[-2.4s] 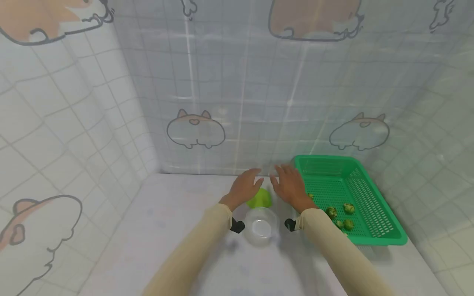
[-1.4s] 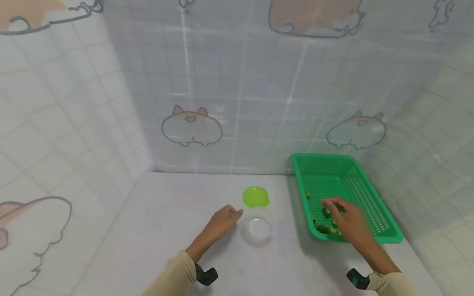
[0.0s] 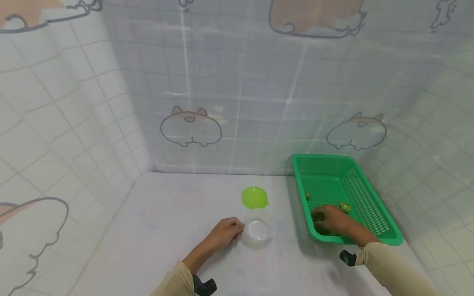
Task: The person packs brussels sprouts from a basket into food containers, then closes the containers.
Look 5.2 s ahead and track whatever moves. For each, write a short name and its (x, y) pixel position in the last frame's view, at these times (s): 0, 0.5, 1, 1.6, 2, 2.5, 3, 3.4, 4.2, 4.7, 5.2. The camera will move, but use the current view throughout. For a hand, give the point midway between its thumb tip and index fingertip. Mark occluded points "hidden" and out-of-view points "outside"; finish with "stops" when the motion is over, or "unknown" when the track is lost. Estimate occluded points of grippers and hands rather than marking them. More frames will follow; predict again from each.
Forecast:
small green brussels sprout: hidden hidden hidden (317, 216) (323, 211) (316, 210) (292, 213) (276, 214) (255, 220) (251, 224) (251, 226)
right hand: (307, 223) (305, 222) (304, 223) (312, 219) (318, 214) (312, 213) (288, 215) (271, 217) (250, 222) (246, 227) (246, 231)

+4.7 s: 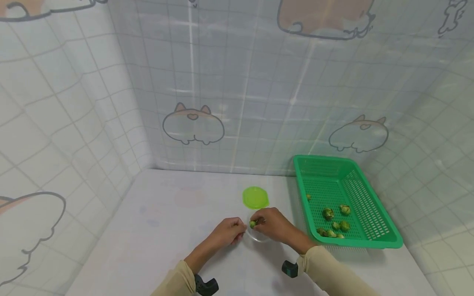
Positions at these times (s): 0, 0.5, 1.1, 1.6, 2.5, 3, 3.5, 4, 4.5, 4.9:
right hand: (247, 227) (247, 230) (248, 228) (253, 225) (294, 197) (308, 195) (307, 194) (305, 195) (302, 197) (302, 198)

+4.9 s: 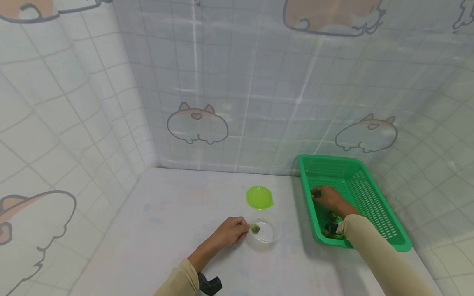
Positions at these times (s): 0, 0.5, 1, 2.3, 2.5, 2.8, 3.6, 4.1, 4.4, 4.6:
small yellowish-green brussels sprout: (314, 197) (313, 196) (315, 196) (321, 190) (316, 190) (309, 192) (283, 207) (272, 212) (266, 217) (264, 219)
right hand: (307, 199) (307, 198) (309, 197) (315, 191) (312, 191) (303, 195) (278, 211) (266, 215) (260, 219) (258, 221)

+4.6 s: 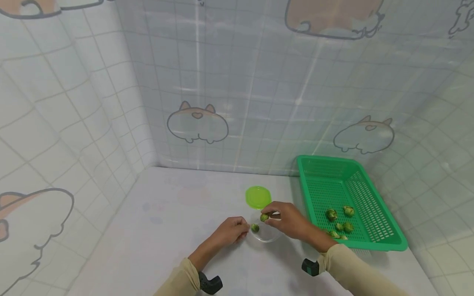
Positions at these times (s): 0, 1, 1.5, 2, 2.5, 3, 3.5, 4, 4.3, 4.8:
small yellowish-green brussels sprout: (264, 218) (262, 224) (264, 226) (267, 229) stops
right hand: (257, 221) (256, 229) (256, 227) (255, 227) (257, 223) (264, 216) (284, 205) (308, 202) (317, 203) (329, 209)

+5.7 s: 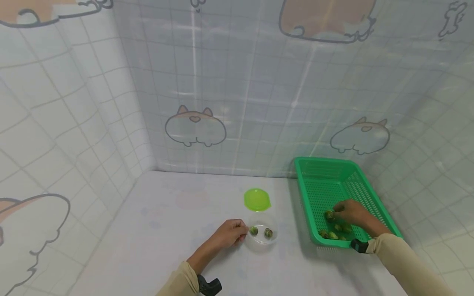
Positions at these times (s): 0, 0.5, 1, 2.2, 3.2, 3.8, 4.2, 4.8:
large dark green brussels sprout: (330, 215) (329, 215) (330, 215) (327, 207) (304, 207) (284, 215) (273, 219) (263, 222)
right hand: (329, 214) (327, 215) (327, 215) (322, 207) (300, 206) (280, 215) (268, 221) (258, 225)

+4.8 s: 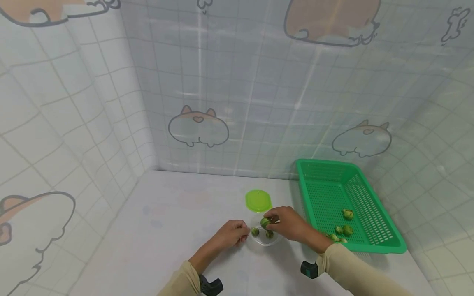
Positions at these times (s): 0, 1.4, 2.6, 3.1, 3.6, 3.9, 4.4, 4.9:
medium dark green brussels sprout: (325, 236) (325, 236) (325, 236) (325, 236) (325, 233) (325, 234) (325, 232) (327, 221)
right hand: (259, 225) (256, 225) (315, 212) (321, 231) (316, 236) (316, 237) (317, 234) (320, 222)

